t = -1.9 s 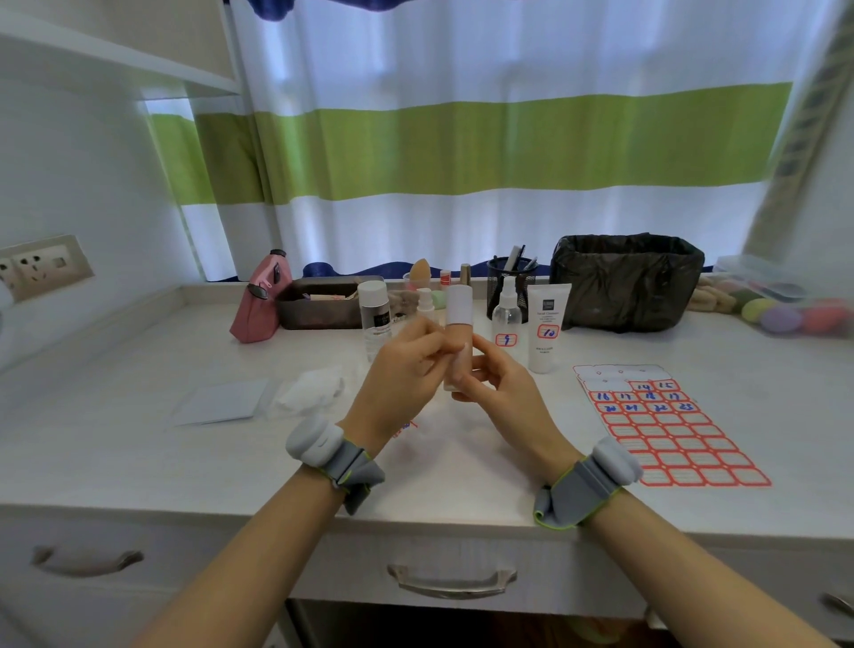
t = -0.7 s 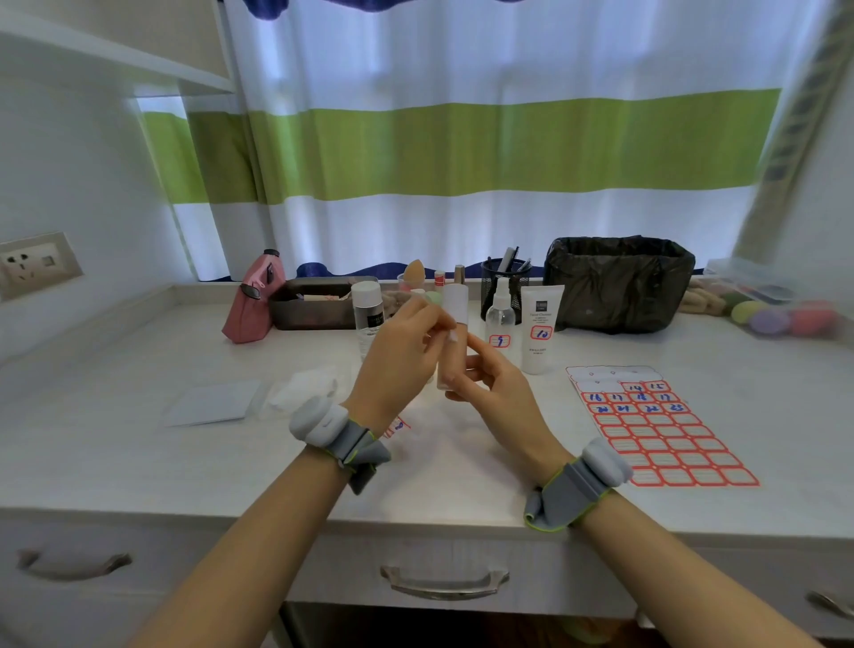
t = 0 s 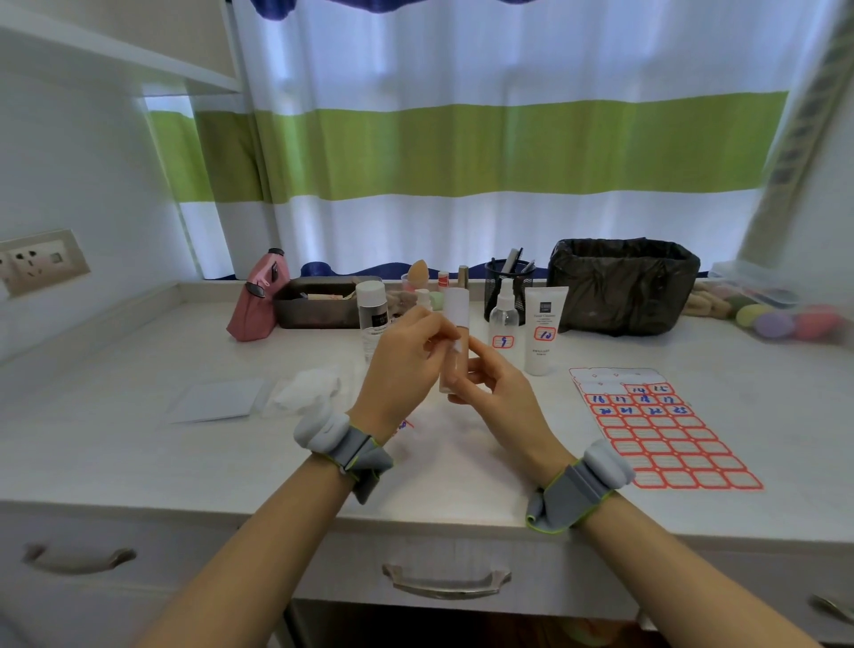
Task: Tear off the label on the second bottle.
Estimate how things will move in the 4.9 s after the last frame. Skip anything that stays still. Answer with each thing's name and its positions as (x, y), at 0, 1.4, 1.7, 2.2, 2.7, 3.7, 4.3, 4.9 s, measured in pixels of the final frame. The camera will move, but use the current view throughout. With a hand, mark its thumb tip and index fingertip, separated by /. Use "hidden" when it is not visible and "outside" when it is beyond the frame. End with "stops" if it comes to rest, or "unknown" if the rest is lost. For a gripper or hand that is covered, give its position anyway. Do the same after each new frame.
white cotton pad: (456, 346) (450, 336) (454, 365) (453, 345) (453, 351) (448, 360) (440, 367) (404, 420)
left hand: (450, 336)/(455, 331) (446, 328)/(448, 321) (448, 357)/(451, 354) (447, 338)/(452, 334) (449, 342)/(452, 337) (446, 360)/(451, 353) (441, 359)/(446, 354) (415, 383)/(405, 402)
right hand: (447, 366)/(455, 327) (448, 371)/(453, 329) (448, 366)/(457, 326) (450, 365)/(450, 331) (449, 365)/(450, 330) (459, 367)/(454, 333) (459, 376)/(446, 350) (451, 378)/(454, 335)

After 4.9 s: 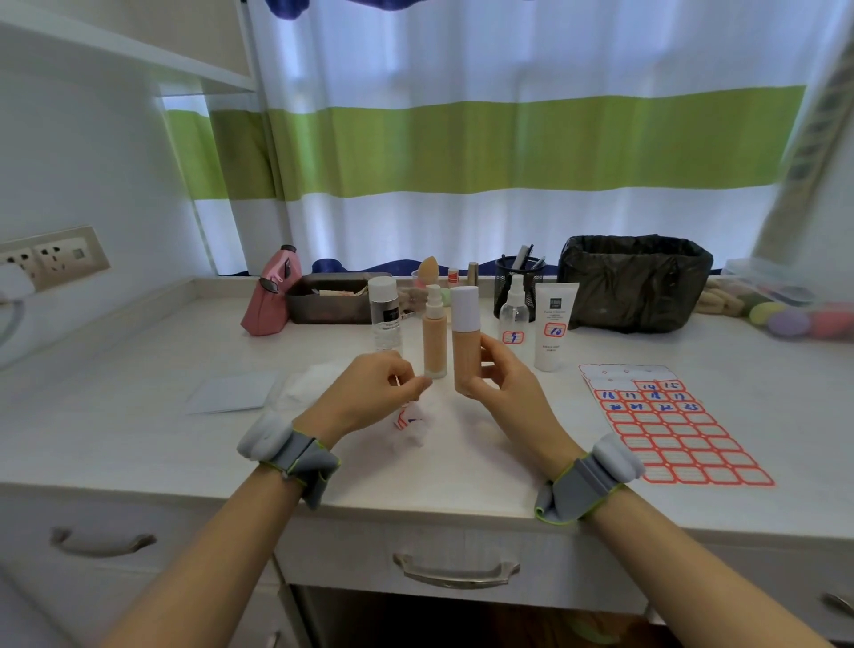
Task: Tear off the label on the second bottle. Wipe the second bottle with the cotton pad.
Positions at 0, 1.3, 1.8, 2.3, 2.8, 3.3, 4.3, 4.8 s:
beige foundation bottle with white cap: (466, 339) (502, 322) (475, 317) stops
clear spray bottle: (514, 323) (514, 323) (514, 323) (514, 323) (517, 327) (496, 333) (486, 333) (484, 334)
red-bordered number label: (514, 337) (514, 337) (514, 337) (514, 337) (514, 337) (514, 337) (482, 349) (472, 352)
left hand: (426, 377)/(416, 395) (488, 302)/(475, 290) (505, 276)/(501, 256) (519, 287)/(522, 257) (520, 279)/(522, 276) (495, 261)/(505, 265) (472, 345)/(468, 347) (462, 349)/(462, 356)
right hand: (461, 372)/(464, 330) (500, 366)/(496, 337) (501, 366)/(490, 347) (502, 366)/(488, 353) (507, 361)/(492, 350) (495, 358)/(515, 315) (472, 372)/(491, 331) (466, 372)/(497, 333)

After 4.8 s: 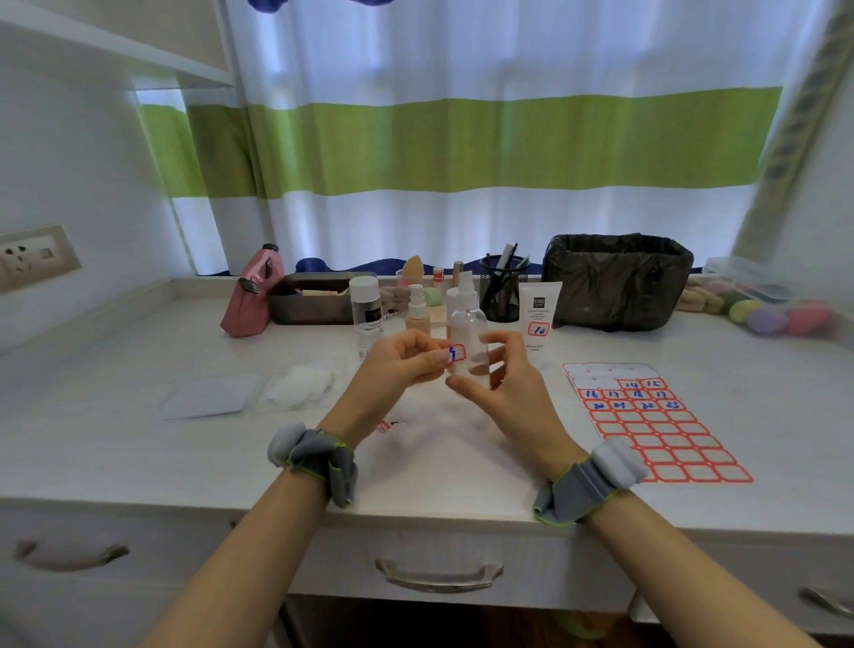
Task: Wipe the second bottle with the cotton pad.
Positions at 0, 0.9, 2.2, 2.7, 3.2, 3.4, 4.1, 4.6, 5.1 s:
clear spray bottle: (467, 334) (458, 341) (430, 341) stops
red-bordered number label: (454, 353) (399, 401) stops
left hand: (445, 349)/(445, 356) (397, 400)/(391, 402) (308, 369)/(299, 371) (327, 383)/(303, 384) (319, 387)/(300, 383) (312, 379)/(303, 383) (301, 365)/(305, 359) (324, 368)/(313, 372) (302, 375)/(307, 364)
right hand: (449, 373)/(480, 333) (441, 382)/(465, 340) (413, 381)/(436, 338) stops

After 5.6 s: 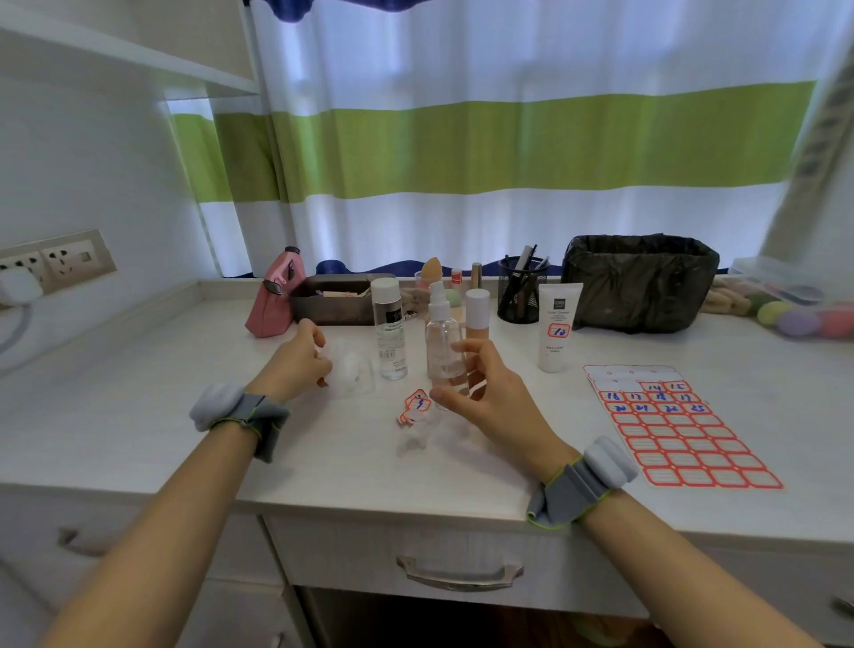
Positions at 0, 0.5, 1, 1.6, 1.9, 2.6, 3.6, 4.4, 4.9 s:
clear spray bottle: (444, 342) (442, 343) (443, 343) (462, 333) (484, 321) (485, 326) (490, 334) stops
white cotton pad: hidden hidden (332, 359) (428, 345) (480, 359) (482, 341) (486, 335) (482, 327) (488, 347)
left hand: (325, 359)/(322, 348) (332, 352)/(333, 341) (315, 342)/(326, 333) (420, 350)/(429, 322) (488, 350)/(485, 333) (483, 345)/(477, 333) (471, 325)/(478, 318) (473, 321)/(477, 309) (473, 340)/(477, 338)
right hand: (431, 387)/(452, 344) (430, 389)/(451, 345) (431, 389)/(450, 345) (447, 378)/(465, 338) (470, 369)/(487, 332) (485, 363)/(490, 326) (491, 354)/(491, 333) stops

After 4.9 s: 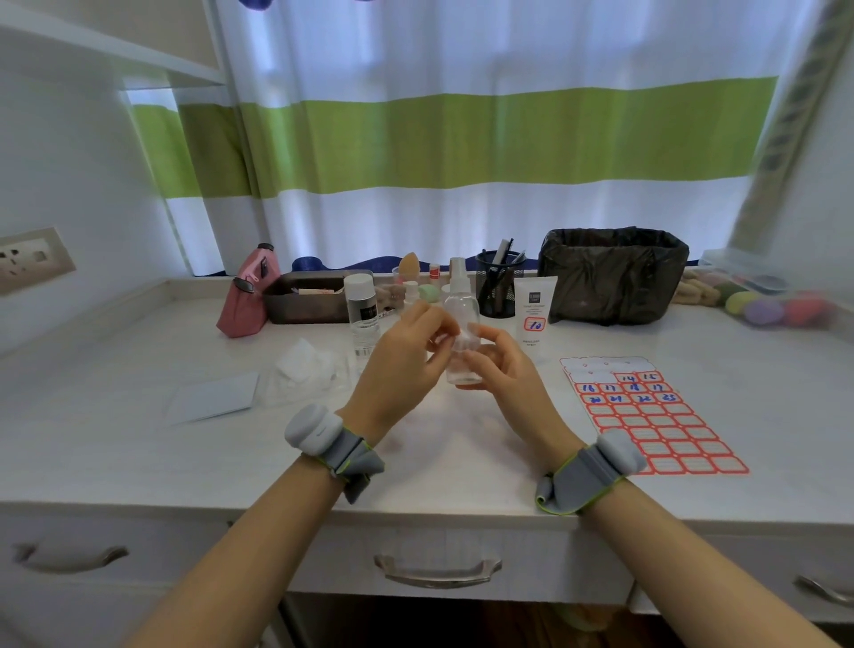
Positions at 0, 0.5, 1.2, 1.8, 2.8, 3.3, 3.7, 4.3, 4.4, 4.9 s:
left hand: (449, 336)/(452, 334) (459, 347)/(465, 343) (453, 329)/(457, 328) (454, 340)/(460, 337) (452, 335)/(457, 332) (452, 318)/(455, 315) (451, 321)/(455, 317) (456, 317)/(460, 313) (459, 329)/(463, 326) (454, 324)/(459, 320)

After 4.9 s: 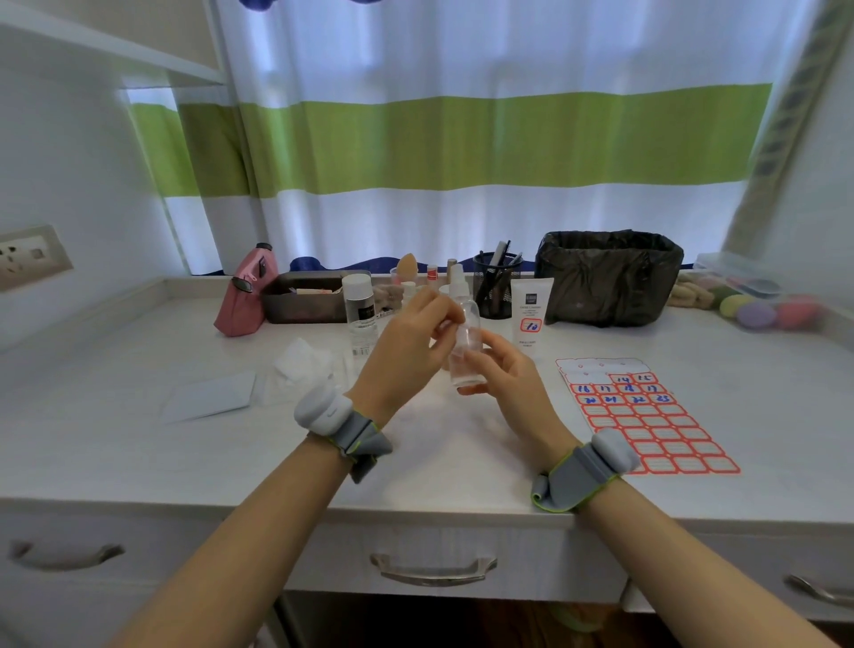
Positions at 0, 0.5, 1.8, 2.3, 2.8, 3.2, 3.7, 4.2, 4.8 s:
white cotton pad: (463, 333) (462, 332) (464, 346) (455, 332) (462, 333) (468, 353) (466, 349) (465, 341) (467, 338)
left hand: (452, 324)/(456, 320) (452, 320)/(456, 316) (452, 340)/(456, 336) (444, 315)/(449, 314) (451, 322)/(457, 320) (461, 347)/(465, 344) (457, 345)/(461, 340) (455, 332)/(459, 328) (460, 326)/(457, 325)

